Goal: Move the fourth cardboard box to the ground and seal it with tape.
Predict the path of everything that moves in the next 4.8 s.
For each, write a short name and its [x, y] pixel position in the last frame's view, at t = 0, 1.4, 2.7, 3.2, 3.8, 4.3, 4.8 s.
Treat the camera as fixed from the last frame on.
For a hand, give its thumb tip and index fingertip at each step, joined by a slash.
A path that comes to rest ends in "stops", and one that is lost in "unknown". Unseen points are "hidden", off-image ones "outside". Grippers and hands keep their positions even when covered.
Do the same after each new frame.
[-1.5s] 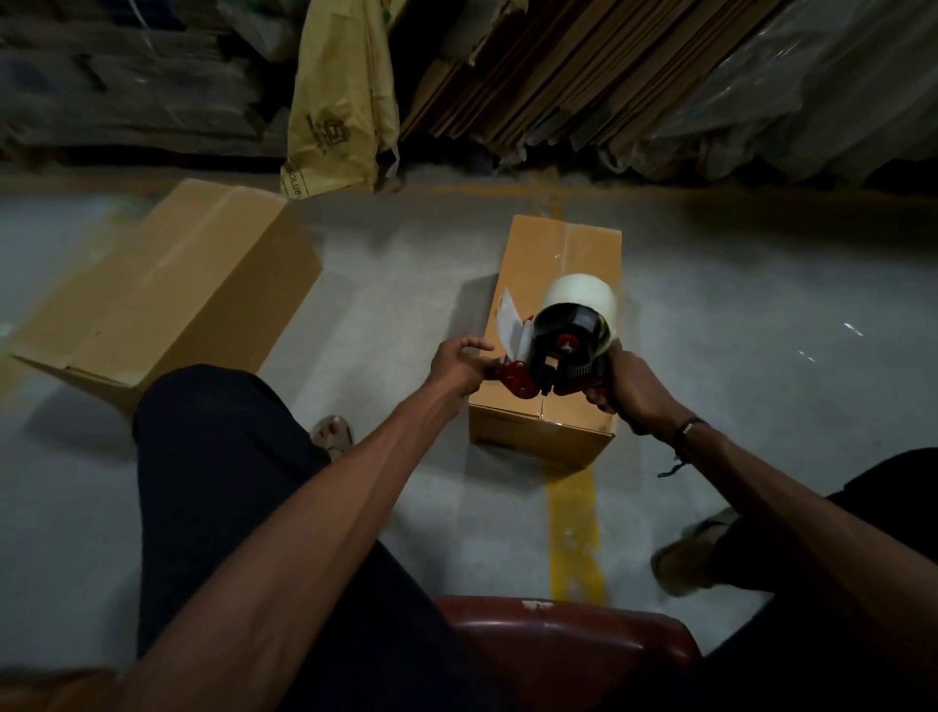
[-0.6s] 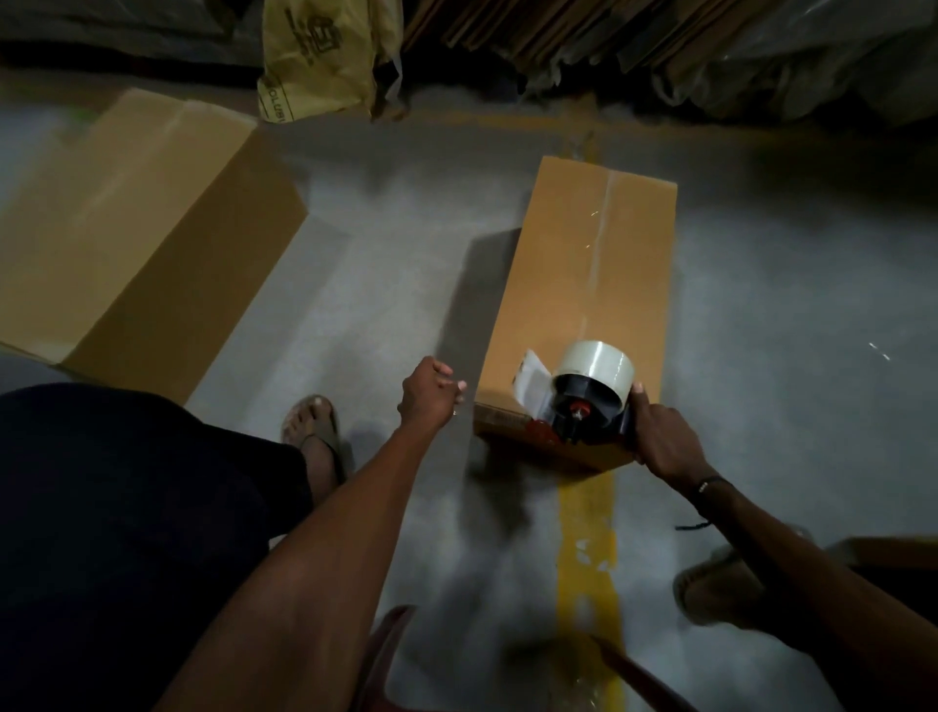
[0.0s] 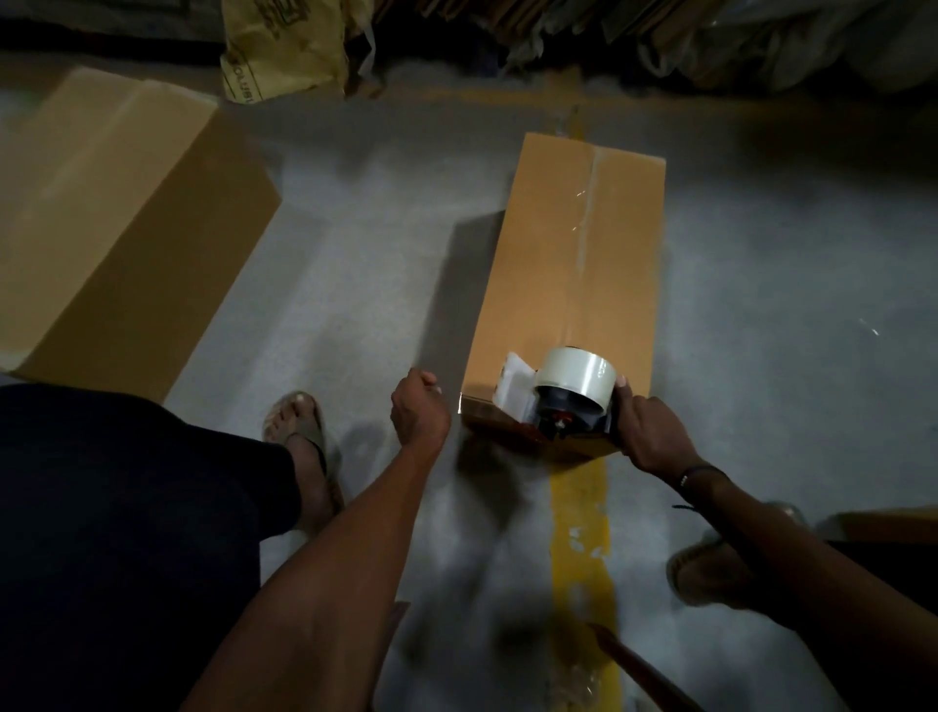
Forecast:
red tape dispenser with clear tape roll: [566, 396] [686, 425] [724, 426] [750, 414] [687, 417] [690, 436] [695, 447]
left hand: [433, 392]/[436, 384] [644, 445]/[621, 417] [723, 403]/[665, 411] [675, 405]/[630, 398] [639, 412]/[623, 393] [636, 413]/[616, 396] [577, 417]/[565, 409]
right hand: [621, 387]/[635, 419] [735, 418]/[720, 405] [739, 400]/[749, 445] [776, 434]/[763, 473] [667, 466]/[680, 473] [686, 464]/[694, 473] [594, 423]/[598, 414]

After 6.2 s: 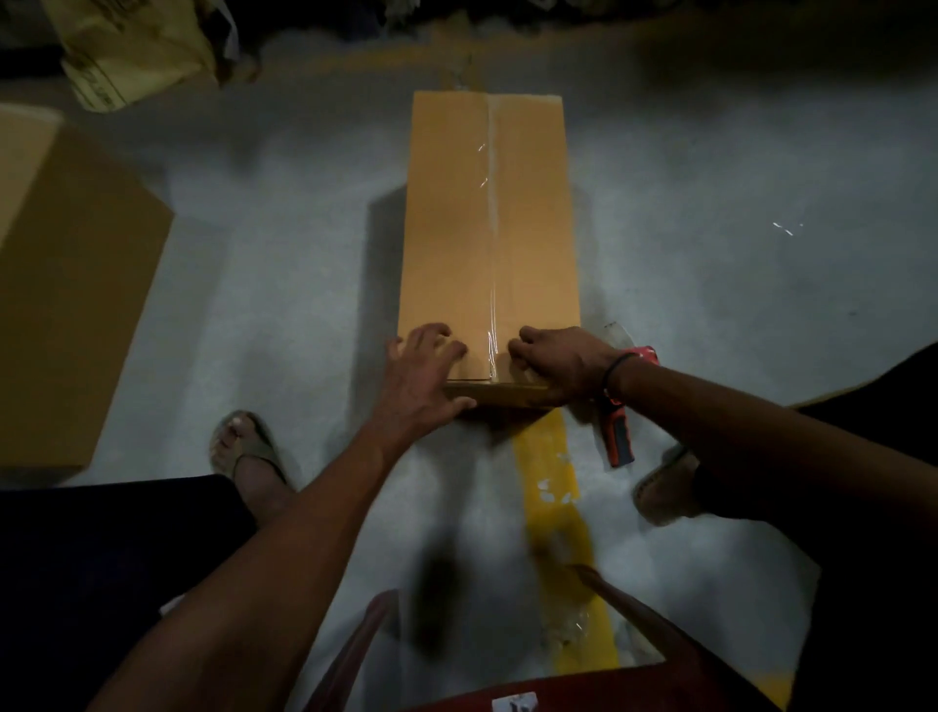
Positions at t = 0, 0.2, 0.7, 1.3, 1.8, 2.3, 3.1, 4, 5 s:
left hand: [471, 402]/[461, 352] [498, 383]/[502, 342] [416, 390]/[422, 338] [396, 388]/[424, 339] [365, 340]/[362, 338] [423, 353]/[396, 377] [448, 363]/[400, 361] [459, 331]/[397, 305] [479, 330]/[408, 285]
right hand: [526, 400]/[520, 359] [506, 386]/[505, 352] [549, 387]/[537, 361] [556, 404]/[519, 355] [564, 360]/[558, 331] [537, 333]/[552, 356] [538, 344]/[567, 321] [520, 325]/[581, 296] [496, 358]/[557, 302]

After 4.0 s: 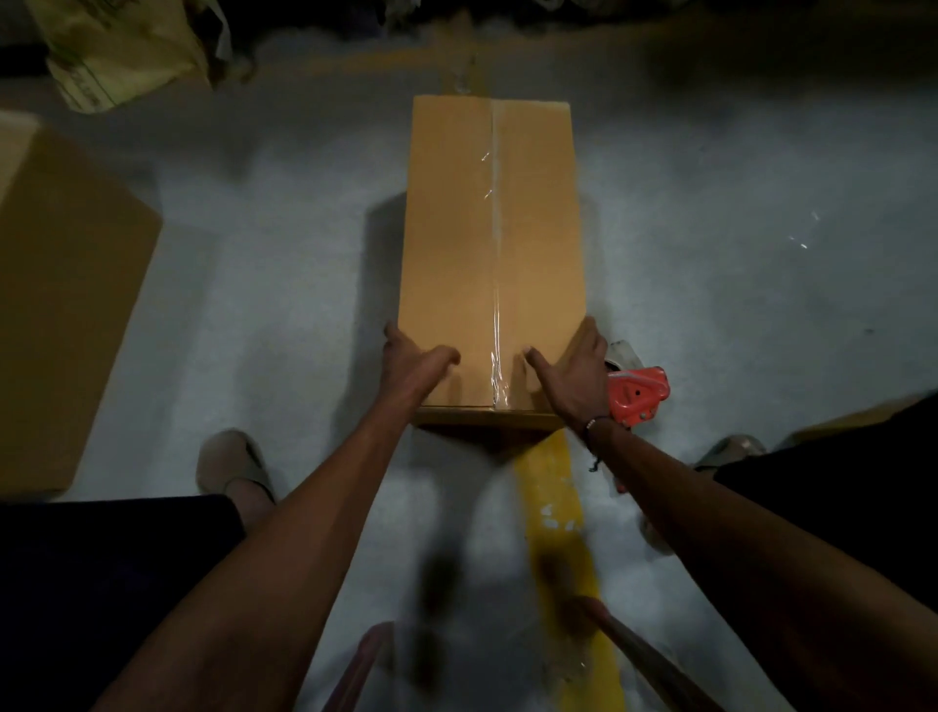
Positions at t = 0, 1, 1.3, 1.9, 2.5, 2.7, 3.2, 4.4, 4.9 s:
brown cardboard box with taped seam: [494, 257] [494, 257] [494, 257] [494, 257] [494, 257] [494, 257] [494, 257] [512, 258] outside
left hand: [459, 354]/[393, 324] [480, 354]/[405, 304] [476, 352]/[408, 306] [475, 352]/[410, 306] [500, 354]/[413, 306] [517, 349]/[419, 310] [506, 341]/[418, 312] [453, 361]/[423, 354] [491, 154]/[436, 162]
right hand: [524, 349]/[588, 317] [498, 384]/[563, 324] [490, 342]/[515, 290] [479, 385]/[498, 339] [498, 432]/[516, 384] [528, 368]/[565, 335] [516, 333]/[587, 316] [547, 377]/[586, 341] [741, 208]/[819, 123]

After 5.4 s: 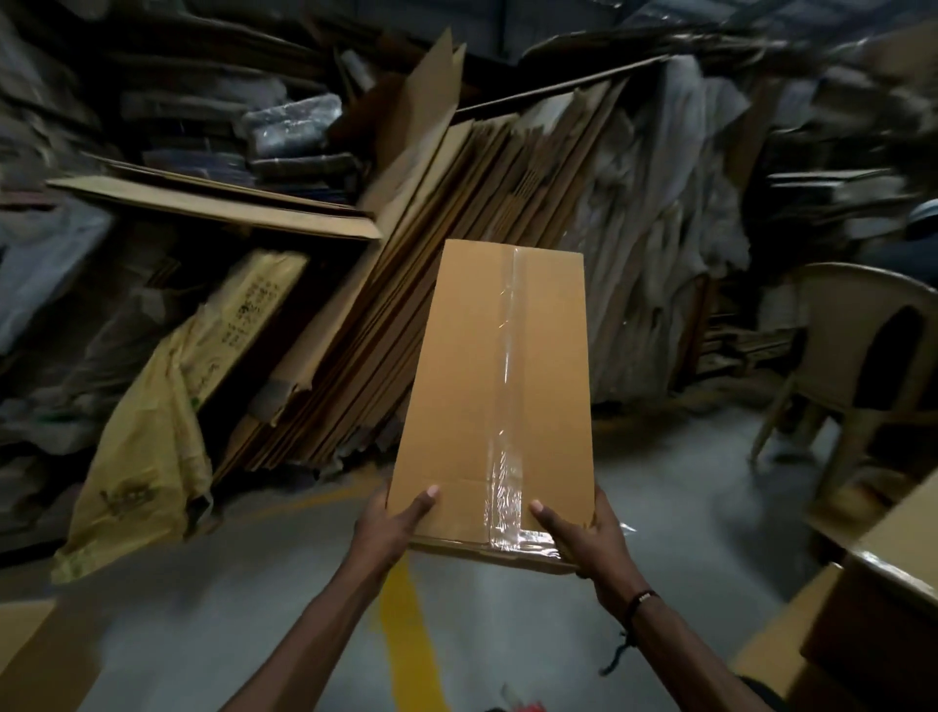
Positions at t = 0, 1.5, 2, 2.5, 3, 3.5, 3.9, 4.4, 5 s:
brown cardboard box with taped seam: [503, 399] [632, 391] [546, 466] [462, 500] [428, 506] [405, 536] [401, 564] [390, 583] [381, 594]
left hand: [438, 486]/[419, 483] [555, 475]/[538, 462] [489, 526]/[461, 504] [432, 529]/[386, 515] [389, 565]/[348, 511] [338, 523]/[333, 548] [323, 564]/[331, 599] [307, 612]/[315, 643] [328, 676]/[339, 695]
right hand: [535, 512]/[574, 476] [648, 513]/[700, 495] [577, 534]/[627, 513] [500, 590]/[535, 549] [454, 529]/[492, 493] [458, 569]/[478, 508] [432, 514]/[451, 507] [392, 533]/[406, 516] [363, 568]/[366, 545]

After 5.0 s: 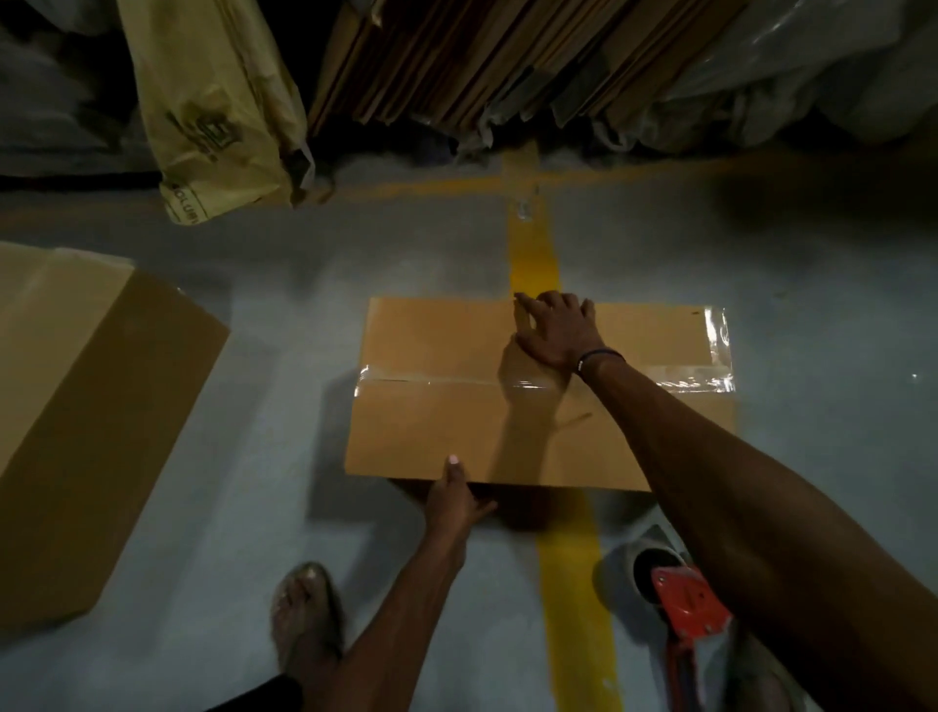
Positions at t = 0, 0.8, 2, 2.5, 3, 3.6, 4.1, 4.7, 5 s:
brown cardboard box with taped seam: [542, 393] [553, 391] [509, 359] [510, 375] stops
red tape dispenser with clear tape roll: [679, 599] [679, 599] [679, 599] [689, 602] [697, 574] [752, 456] [552, 418] [578, 405] [550, 421]
left hand: [453, 458]/[466, 473] [426, 411]/[378, 370] [485, 483]/[414, 447] [483, 481]/[409, 447] [483, 482]/[409, 450] [483, 476]/[450, 474] [437, 449]/[488, 474] [453, 449]/[491, 458] [413, 469]/[427, 469]
right hand: [515, 335]/[521, 295] [545, 469]/[506, 414] [594, 456]/[613, 438] [713, 602]/[714, 632] [709, 587]/[671, 615] [902, 483]/[744, 554] [665, 420]/[551, 487] [651, 400]/[577, 488] [646, 410]/[576, 505]

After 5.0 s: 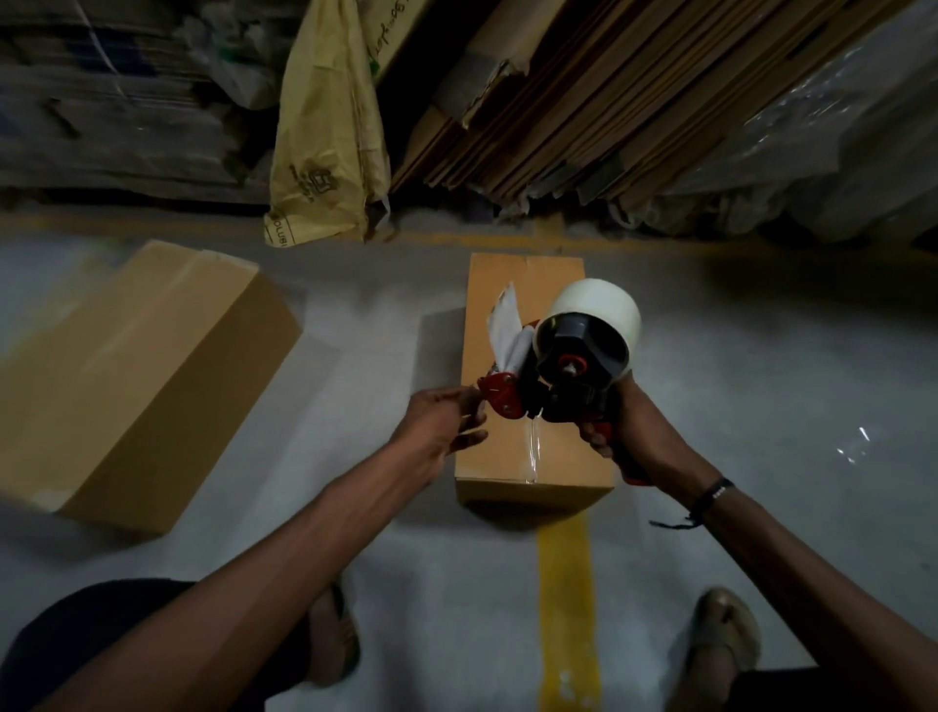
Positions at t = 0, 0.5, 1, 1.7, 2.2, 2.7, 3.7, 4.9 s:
red tape dispenser with clear tape roll: [566, 363] [514, 454] [547, 458] [537, 468] [532, 465] [574, 466] [653, 465] [681, 456]
left hand: [477, 394]/[485, 395] [460, 451]/[464, 459] [442, 463]/[445, 480] [451, 482]/[441, 482] [454, 453]/[448, 460] [479, 465]/[462, 470] [610, 438]/[605, 460] [618, 463]/[606, 453]
right hand: [620, 354]/[577, 412] [573, 413]/[562, 487] [596, 453]/[589, 475] [579, 463]/[579, 428] [576, 447]/[575, 412] [617, 462]/[614, 433] [683, 468]/[683, 447] [690, 482]/[699, 499]

